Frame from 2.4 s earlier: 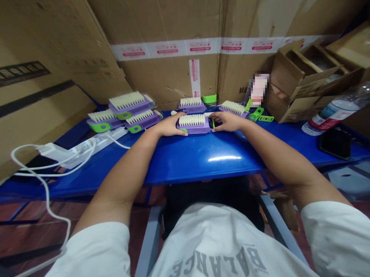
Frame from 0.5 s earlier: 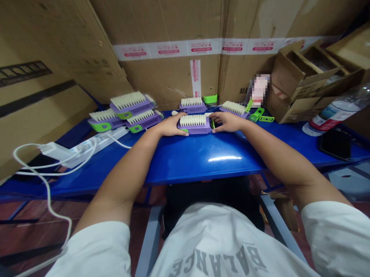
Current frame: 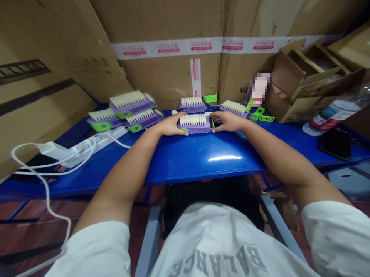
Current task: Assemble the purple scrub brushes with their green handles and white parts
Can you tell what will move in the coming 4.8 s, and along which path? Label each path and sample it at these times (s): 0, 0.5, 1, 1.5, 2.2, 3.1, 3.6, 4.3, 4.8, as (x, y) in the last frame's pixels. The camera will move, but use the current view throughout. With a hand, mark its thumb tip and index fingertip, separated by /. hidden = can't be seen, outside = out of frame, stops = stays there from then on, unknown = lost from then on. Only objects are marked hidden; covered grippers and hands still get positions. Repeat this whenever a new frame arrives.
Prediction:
right hand: (211, 134)/(206, 119) (213, 134)/(206, 119) (212, 134)/(206, 120) (213, 132)/(206, 120) (211, 128)/(206, 119) (211, 126)/(211, 124) (210, 127)/(208, 126) (209, 128)/(207, 129) (211, 125)/(210, 127)

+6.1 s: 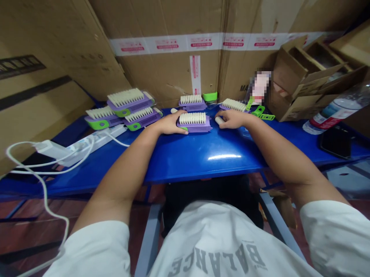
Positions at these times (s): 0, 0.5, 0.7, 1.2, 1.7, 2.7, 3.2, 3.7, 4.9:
right hand: (220, 127)/(215, 120) (219, 134)/(211, 123) (217, 134)/(210, 123) (217, 133)/(211, 120) (217, 130)/(210, 121) (216, 129)/(210, 120) (216, 129)/(209, 121) (211, 131)/(209, 119) (209, 130)/(208, 118)

